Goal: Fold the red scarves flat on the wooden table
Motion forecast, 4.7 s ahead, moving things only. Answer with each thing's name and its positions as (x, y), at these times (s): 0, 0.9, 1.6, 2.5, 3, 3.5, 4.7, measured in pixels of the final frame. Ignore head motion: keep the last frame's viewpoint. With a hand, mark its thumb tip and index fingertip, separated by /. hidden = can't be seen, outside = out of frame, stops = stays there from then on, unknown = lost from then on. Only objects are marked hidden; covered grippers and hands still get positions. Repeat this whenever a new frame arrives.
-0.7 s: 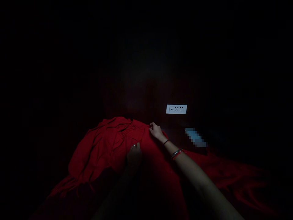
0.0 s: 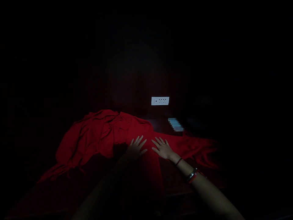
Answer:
red fringed scarf: (149, 149) (153, 145) (157, 143) (156, 146) (154, 147) (152, 148) (157, 145)
left hand: (146, 150)/(146, 140) (151, 147)/(150, 139) (158, 126)/(158, 127) (155, 140)/(154, 134) (148, 145)/(147, 138) (148, 144)/(146, 137) (159, 149)/(158, 142)

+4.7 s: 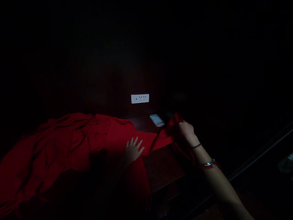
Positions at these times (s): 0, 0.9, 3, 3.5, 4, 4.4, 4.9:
red fringed scarf: (141, 144) (140, 147) (139, 147) (138, 148) (138, 152) (136, 151) (129, 151)
left hand: (143, 148)/(142, 141) (137, 145)/(133, 139) (132, 140)/(130, 139) (128, 135)/(127, 134) (133, 132)/(132, 131) (131, 136)/(131, 133) (100, 153)/(104, 151)

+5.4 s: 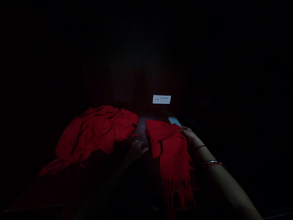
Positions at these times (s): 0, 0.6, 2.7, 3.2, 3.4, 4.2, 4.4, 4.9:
red fringed scarf: (170, 144) (165, 146) (161, 140) (161, 138) (161, 137) (162, 135) stops
left hand: (146, 149)/(143, 143) (133, 135)/(134, 133) unknown
right hand: (179, 131)/(178, 127) (173, 129)/(175, 128) (166, 127)/(168, 127) unknown

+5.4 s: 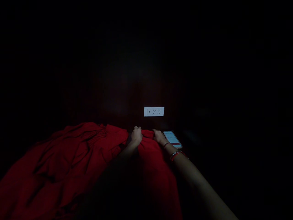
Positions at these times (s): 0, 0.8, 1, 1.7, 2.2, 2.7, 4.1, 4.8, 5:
left hand: (139, 134)/(141, 132) (140, 133)/(140, 132) (139, 131)/(141, 129) (142, 135)/(142, 130) (144, 129)/(145, 129) (149, 139)/(150, 137) (139, 131)/(141, 132) (137, 138)/(138, 129) (140, 150)/(136, 140)
right hand: (153, 136)/(152, 132) (153, 134)/(153, 134) (152, 130)/(152, 131) (157, 144)/(155, 140) (155, 152)/(153, 150) (158, 145)/(157, 143) (158, 152)/(158, 153) (152, 149)/(153, 144) (149, 145)/(149, 143)

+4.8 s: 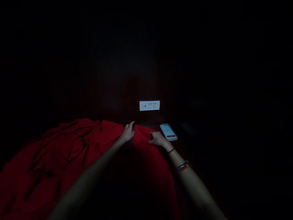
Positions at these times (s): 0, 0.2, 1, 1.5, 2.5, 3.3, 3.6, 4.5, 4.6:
red fringed scarf: (151, 154) (150, 153) (152, 159) (152, 156) (151, 152) (150, 153) (151, 155) (147, 170) (146, 172)
left hand: (133, 132)/(134, 123) (137, 144)/(132, 134) (139, 131)/(136, 123) (135, 131)/(137, 125) (139, 133)/(139, 129) (132, 130)/(136, 127) (132, 134)/(135, 129) (120, 177)/(123, 166) (118, 164)/(120, 157)
right hand: (148, 142)/(149, 137) (145, 139)/(145, 137) (145, 149)/(141, 149) (151, 136)/(150, 133) (151, 125)/(149, 124) (150, 127)/(149, 127) (149, 131)/(149, 127) (149, 166)/(148, 155) (149, 166)/(149, 155)

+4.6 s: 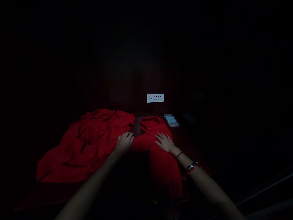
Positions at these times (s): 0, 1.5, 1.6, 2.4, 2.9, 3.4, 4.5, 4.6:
left hand: (133, 138)/(134, 135) (146, 137)/(147, 132) (146, 136)/(147, 130) (143, 133)/(146, 127) (147, 132)/(146, 128) (149, 142)/(148, 134) unknown
right hand: (156, 142)/(155, 136) (157, 141)/(156, 140) (157, 140)/(155, 140) (150, 140)/(149, 140) (152, 144)/(150, 138) (158, 145)/(156, 139) stops

